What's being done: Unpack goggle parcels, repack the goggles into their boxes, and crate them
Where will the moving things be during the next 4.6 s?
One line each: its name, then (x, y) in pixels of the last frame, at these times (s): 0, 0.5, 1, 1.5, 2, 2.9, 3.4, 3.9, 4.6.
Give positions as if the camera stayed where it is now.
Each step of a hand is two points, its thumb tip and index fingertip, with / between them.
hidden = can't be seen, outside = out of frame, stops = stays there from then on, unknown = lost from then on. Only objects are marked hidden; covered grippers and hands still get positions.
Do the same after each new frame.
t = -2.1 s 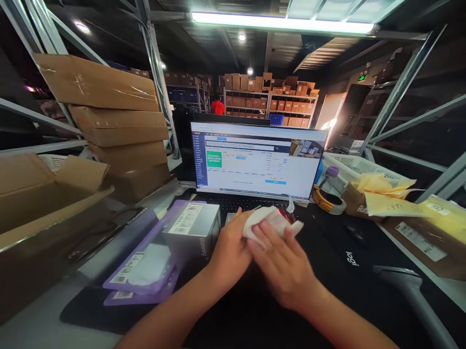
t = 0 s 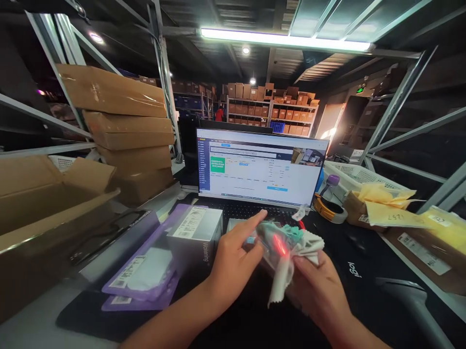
red mirrored sport goggles: (281, 239) (284, 239) (274, 254) (275, 260) (273, 250) (290, 239) (284, 232) (295, 237) (283, 233)
white cleaning cloth: (290, 262) (288, 253) (286, 246) (279, 265) (280, 251) (311, 256) (287, 247) (314, 244) (322, 244)
left hand: (259, 240)/(266, 214) (261, 238)/(276, 223) (264, 246)/(278, 232) (269, 250)/(273, 246) (261, 238)/(271, 218) (271, 253)/(287, 246) (268, 245)/(276, 235) (273, 246)/(283, 245) (266, 243)/(274, 248)

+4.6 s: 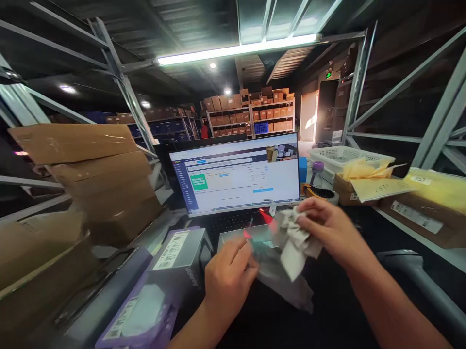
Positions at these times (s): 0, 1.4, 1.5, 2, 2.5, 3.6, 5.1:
red mirrored sport goggles: (261, 238) (258, 245) (259, 243) (253, 243) (247, 234) (263, 245) (266, 241)
white cleaning cloth: (295, 240) (251, 219) (260, 215) (276, 220) (256, 262) (270, 249) (283, 226)
left hand: (245, 253)/(253, 256) (242, 254)/(254, 251) (241, 255)/(254, 252) (235, 259)/(244, 260) (241, 262)/(247, 263) (254, 268)/(255, 275) (258, 269)/(260, 274)
right hand: (294, 216)/(299, 212) (281, 236)/(257, 220) (287, 226)/(263, 215) (276, 223)/(275, 222) (256, 269)/(235, 259) (261, 237)/(259, 236) (259, 256)/(265, 236)

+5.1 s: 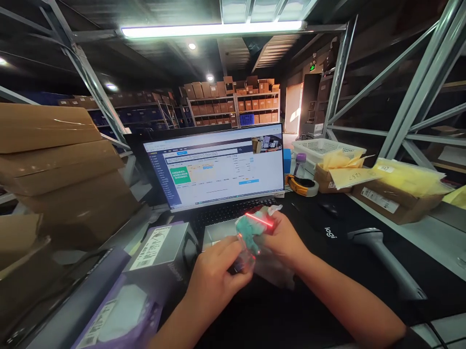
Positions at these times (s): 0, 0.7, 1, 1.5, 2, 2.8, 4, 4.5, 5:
red mirrored sport goggles: (251, 231) (250, 228) (239, 232) (216, 205) (201, 190) (246, 216) (238, 233) (264, 229) (261, 204)
white cleaning cloth: (268, 215) (264, 213) (253, 244) (262, 232) hidden hidden hidden (306, 228) (306, 228)
left hand: (244, 258)/(246, 263) (239, 252)/(245, 251) (234, 252)/(237, 253) (219, 235)/(214, 235) (199, 229)/(194, 224) (228, 238)/(226, 240) (210, 227)/(210, 224) (239, 240)/(229, 219) (260, 264)/(257, 240)
right hand: (244, 246)/(251, 226) (250, 228)/(250, 214) (245, 253)/(253, 248) (274, 235)/(268, 241) (282, 228)/(279, 228) (280, 207)/(271, 203) (254, 231)/(258, 224) unknown

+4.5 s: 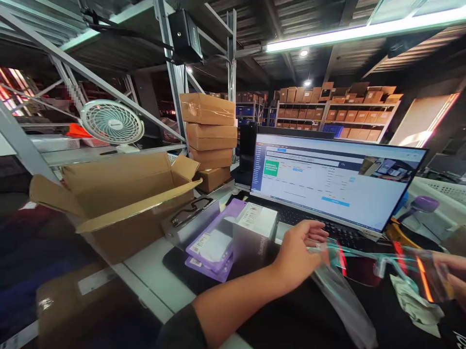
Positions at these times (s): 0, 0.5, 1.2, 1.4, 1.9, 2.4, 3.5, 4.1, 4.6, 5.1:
red mirrored sport goggles: (380, 266) (371, 234) (361, 236) (367, 231) (389, 219) (366, 224) (384, 219) (388, 256) outside outside
grey drawstring pouch: (346, 305) (353, 309) (327, 274) (320, 266) (335, 283) (335, 283) (311, 260) (305, 272) (309, 271) (313, 276)
left hand: (337, 256)/(326, 229) (339, 294)/(339, 267) (300, 244)/(313, 238) (343, 296)/(340, 275) (364, 261)/(347, 244) (338, 221)/(344, 233) (323, 281)/(326, 288) (290, 308)/(304, 299) (310, 299)/(309, 319) (318, 309)/(319, 327)

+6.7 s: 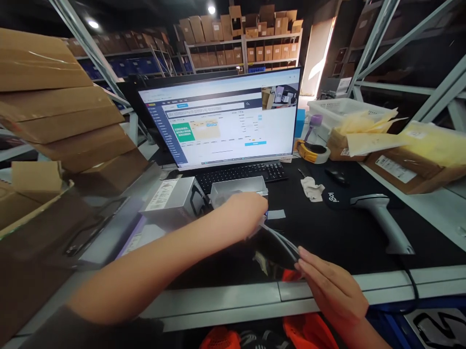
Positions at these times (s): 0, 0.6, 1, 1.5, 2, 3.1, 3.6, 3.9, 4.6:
red mirrored sport goggles: (277, 252) (282, 241) (277, 240) (265, 247) (255, 249) (226, 251) hidden hidden hidden
grey drawstring pouch: (241, 204) (254, 209) (252, 209) (245, 215) (238, 218) (217, 228) (215, 227) (212, 225) (214, 229)
right hand: (307, 273)/(300, 264) (307, 257)/(306, 255) (299, 264)/(299, 264) (283, 269)/(276, 262) (281, 264)/(268, 255) (246, 255)/(235, 251) (236, 245)/(231, 242) (230, 248)/(226, 238) (228, 243)/(230, 252)

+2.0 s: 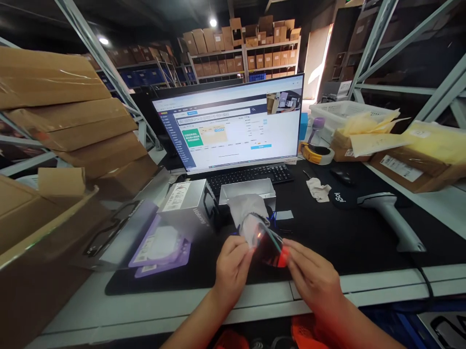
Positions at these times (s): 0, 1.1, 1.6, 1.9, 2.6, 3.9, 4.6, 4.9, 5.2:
red mirrored sport goggles: (268, 246) (241, 247) hidden hidden hidden hidden hidden hidden hidden
grey drawstring pouch: (250, 217) (230, 226) (229, 225) (226, 224) (227, 227) (251, 218) (255, 210) (311, 202) (306, 191)
left hand: (247, 250)/(254, 258) (224, 261)/(230, 271) (235, 262)/(239, 278) (232, 262)/(234, 277) (215, 243)/(220, 243) (233, 264)/(226, 281) (241, 241)/(237, 220) (270, 248)/(272, 232) (284, 266)/(275, 215)
right hand: (294, 260)/(281, 252) (260, 251)/(250, 247) (250, 242)/(244, 240) (244, 245)/(239, 237) (241, 241)/(243, 250) (312, 201)/(310, 193) (274, 224)/(263, 212) (322, 201)/(328, 206) (310, 218)/(312, 224)

